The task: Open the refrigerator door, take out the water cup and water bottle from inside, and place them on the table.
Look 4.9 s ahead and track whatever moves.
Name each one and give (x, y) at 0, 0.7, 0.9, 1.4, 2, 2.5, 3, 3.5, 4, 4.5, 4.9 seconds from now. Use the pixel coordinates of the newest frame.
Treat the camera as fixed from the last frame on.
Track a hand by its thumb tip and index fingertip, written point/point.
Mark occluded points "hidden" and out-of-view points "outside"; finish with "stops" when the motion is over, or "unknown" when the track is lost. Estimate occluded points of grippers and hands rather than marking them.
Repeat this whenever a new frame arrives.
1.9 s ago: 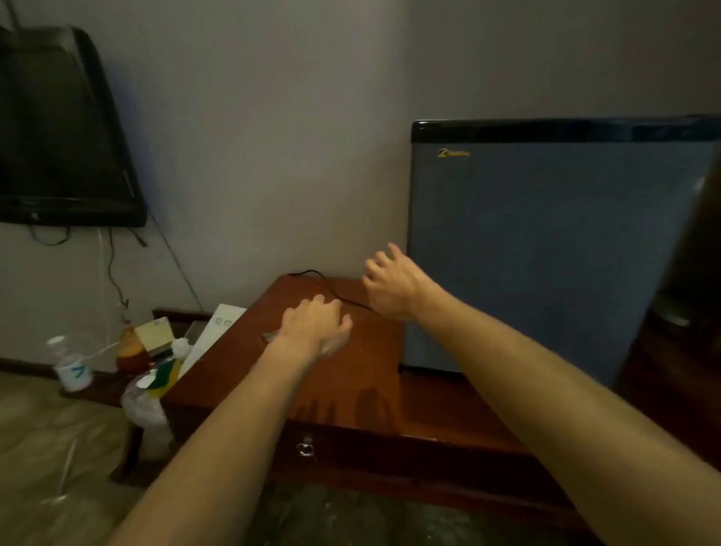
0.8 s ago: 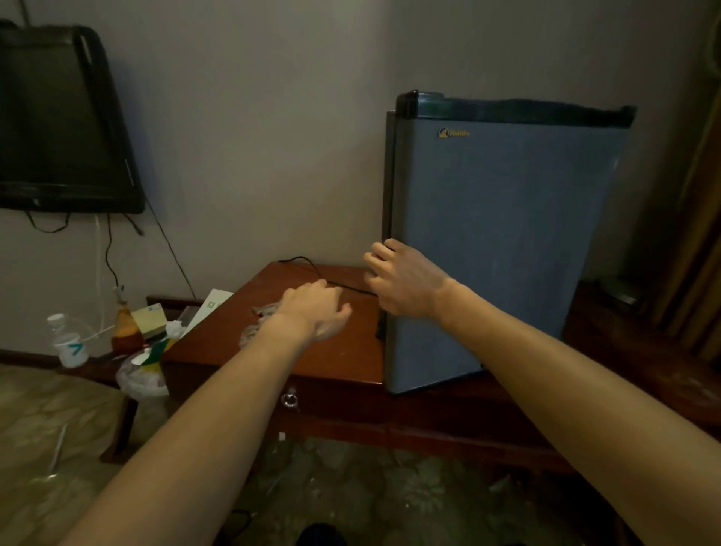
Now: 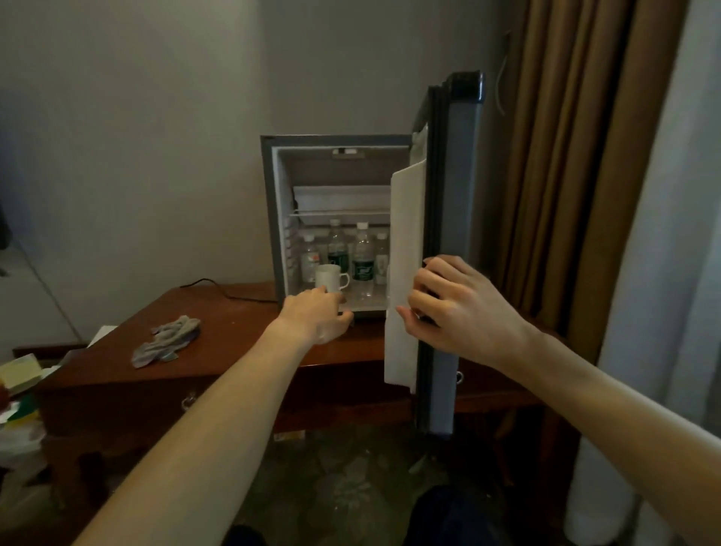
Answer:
gray mini fridge door: (434, 242) (465, 251) (486, 251) (477, 248) stops
white mug: (329, 278) (329, 278) (329, 278) (329, 278) (329, 278) (329, 278) (332, 275) (333, 267) (292, 292) (207, 296) (222, 298)
tall green-label water bottle: (363, 260) (363, 260) (363, 260) (363, 260) (363, 260) (363, 260) (361, 253) (362, 249) (317, 273) (239, 278) (248, 270)
left hand: (352, 307)/(344, 299) (426, 302)/(414, 301) (429, 304)/(416, 304) (406, 303)/(393, 300) (309, 288)/(302, 290) (334, 266)/(323, 260) (343, 278)/(327, 263) (348, 273)/(325, 252) (307, 301)/(286, 277) (224, 302)/(202, 281) (235, 305)/(217, 289)
right hand: (403, 304)/(410, 304) (539, 293)/(541, 300) (575, 285)/(579, 292) (500, 297)/(505, 299) (349, 295)/(358, 280) (345, 267)/(361, 261) (347, 256)/(366, 249) (348, 256)/(364, 242) (299, 279)/(320, 265) (224, 283)/(244, 269) (233, 269)/(254, 262)

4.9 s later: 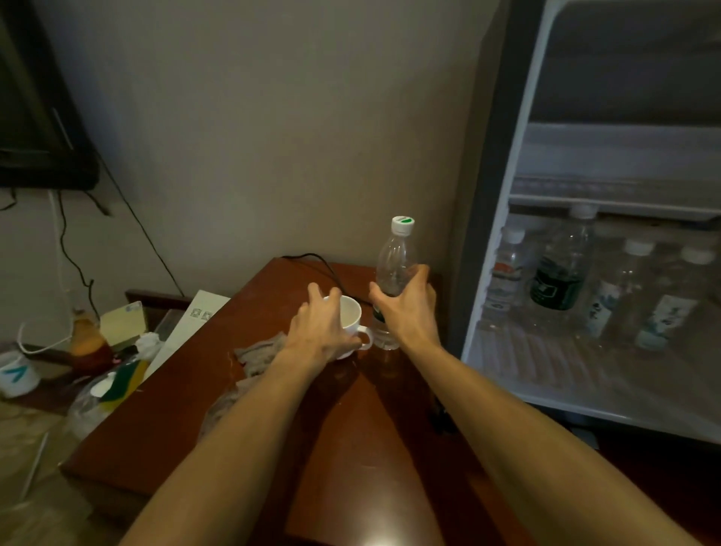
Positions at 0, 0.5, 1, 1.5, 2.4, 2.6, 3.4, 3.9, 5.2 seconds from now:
tall green-label water bottle: (394, 284) (385, 295) (391, 281) stops
small clear bottle with pale label: (614, 293) (614, 293) (614, 293) (614, 293) (614, 293) (620, 283) (657, 333) (485, 402) (336, 337)
small bottle with white calligraphy label: (673, 302) (673, 302) (673, 302) (673, 302) (673, 302) (667, 288) outside (593, 426) (388, 334)
left hand: (365, 341)/(338, 303) (369, 338)/(342, 303) (355, 333)/(333, 278) (487, 394)/(455, 368) (616, 329)/(599, 286) (633, 317)/(588, 269) (658, 375)/(627, 308) (520, 448)/(460, 374) (351, 368)/(320, 337)
right hand: (370, 282)/(404, 267) (360, 308)/(392, 285) (370, 342)/(403, 319) (596, 405)/(614, 355) (648, 311)/(688, 300) (642, 306)/(695, 287) (688, 378)/outside (551, 461)/(610, 412) (370, 361)/(403, 330)

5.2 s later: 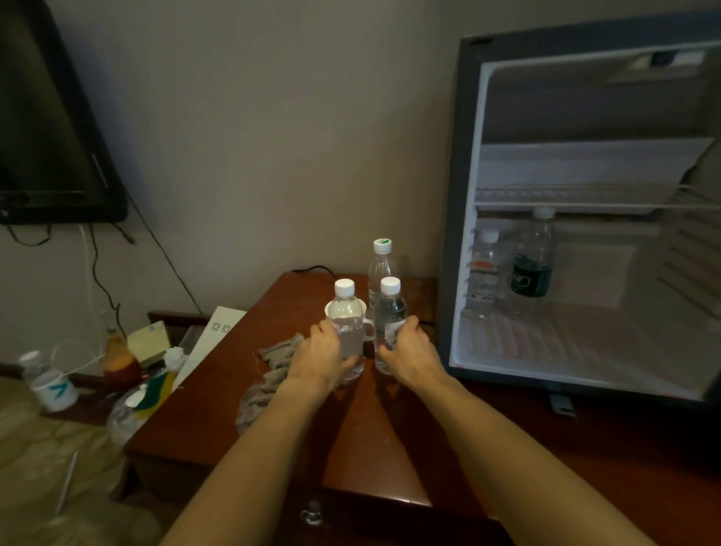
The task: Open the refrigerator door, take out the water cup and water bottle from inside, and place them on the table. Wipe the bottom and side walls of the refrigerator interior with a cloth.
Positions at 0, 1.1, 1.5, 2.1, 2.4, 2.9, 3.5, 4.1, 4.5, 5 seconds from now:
tall green-label water bottle: (533, 262) (533, 262) (544, 262) (602, 283) (600, 282) (597, 336) (416, 370) (390, 338) stops
small bottle with orange and white label: (483, 274) (483, 274) (483, 274) (490, 261) (509, 269) (523, 347) (337, 382) (336, 354) stops
left hand: (360, 355)/(333, 332) (457, 362)/(428, 350) (545, 338)/(526, 324) (524, 284)/(479, 242) (530, 278)/(504, 242) (556, 367)/(512, 305) (366, 394)/(325, 348) (355, 373)/(322, 321) (307, 406)/(294, 386) (258, 442)/(249, 417)
right hand: (376, 348)/(402, 322) (508, 299)/(527, 294) (521, 280)/(547, 266) (577, 302)/(603, 281) (576, 300)/(602, 280) (566, 350)/(594, 330) (385, 393)/(418, 358) (364, 360)/(397, 331) (377, 385)/(409, 366) (273, 430)/(290, 402)

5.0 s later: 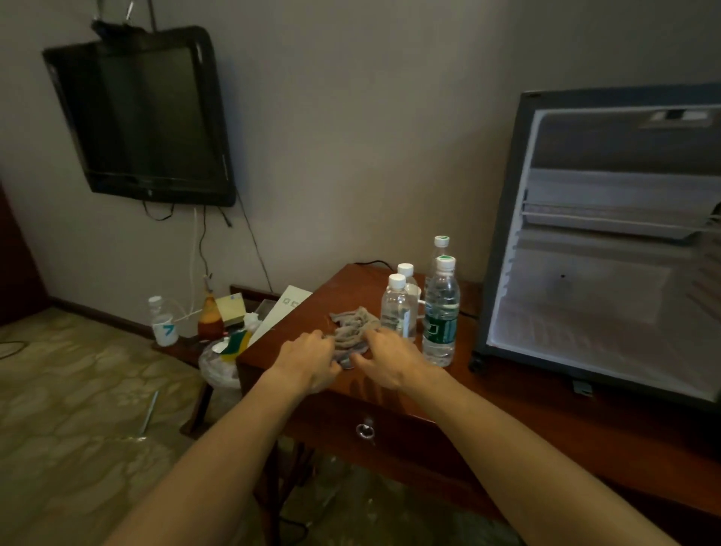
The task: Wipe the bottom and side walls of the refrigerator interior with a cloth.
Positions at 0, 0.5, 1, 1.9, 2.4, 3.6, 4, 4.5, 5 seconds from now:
gray cloth: (353, 333) (347, 334) (375, 395) (576, 348) (576, 348) (506, 334) (583, 360) (590, 369) (590, 365)
left hand: (341, 359)/(333, 346) (306, 348)/(295, 345) (338, 353)/(326, 347) (544, 373)/(537, 348) (543, 380)/(540, 344) (482, 368)/(478, 349) (513, 377)/(511, 350) (532, 371)/(533, 343) (529, 369)/(533, 345)
right hand: (352, 353)/(362, 341) (337, 335)/(348, 321) (368, 373)/(367, 362) (572, 354)/(568, 343) (582, 378)/(573, 352) (498, 368)/(491, 348) (575, 376)/(578, 357) (608, 381)/(600, 359) (603, 371)/(599, 356)

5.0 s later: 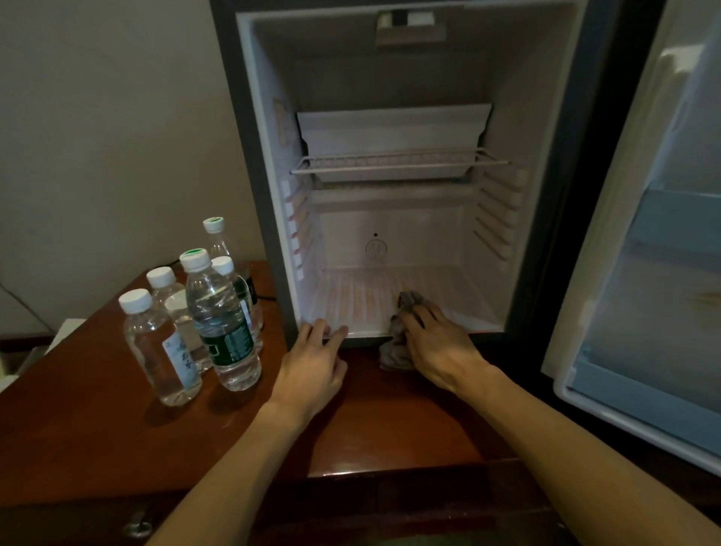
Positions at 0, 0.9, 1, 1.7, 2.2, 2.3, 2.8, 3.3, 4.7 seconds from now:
gray cloth: (401, 331) (402, 327) (404, 333) (397, 296) (402, 321) (404, 327) (400, 316) (398, 307) (404, 329)
left hand: (342, 358)/(344, 327) (343, 357)/(345, 329) (343, 358)/(343, 330) (341, 356)/(342, 328) (345, 354)/(345, 327) (345, 355)/(344, 329) (342, 356)/(341, 329) (344, 354)/(343, 329) (343, 341)/(339, 331)
right hand: (412, 334)/(409, 318) (402, 306)/(404, 294) (411, 322)/(410, 302) (399, 282)/(402, 281) (402, 300)/(408, 295) (407, 313)/(408, 296) (402, 297)/(404, 290) (401, 292)/(404, 292) (408, 315)/(406, 305)

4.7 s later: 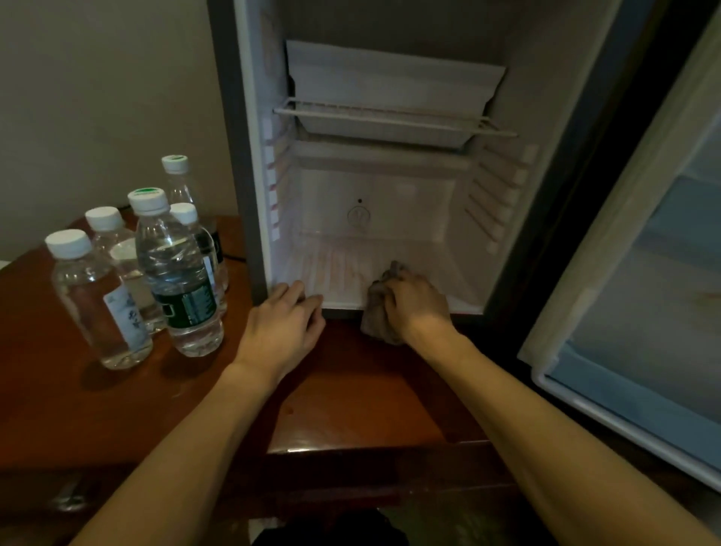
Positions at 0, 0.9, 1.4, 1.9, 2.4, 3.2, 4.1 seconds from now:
gray cloth: (382, 304) (379, 290) (364, 296) (354, 268) (352, 308) (338, 275) (317, 257)
right hand: (388, 289)/(386, 279) (382, 269)/(377, 266) (366, 284)/(366, 284) (356, 252)/(354, 253) (356, 302)/(356, 295) (341, 260)/(339, 261) (314, 241)/(320, 251)

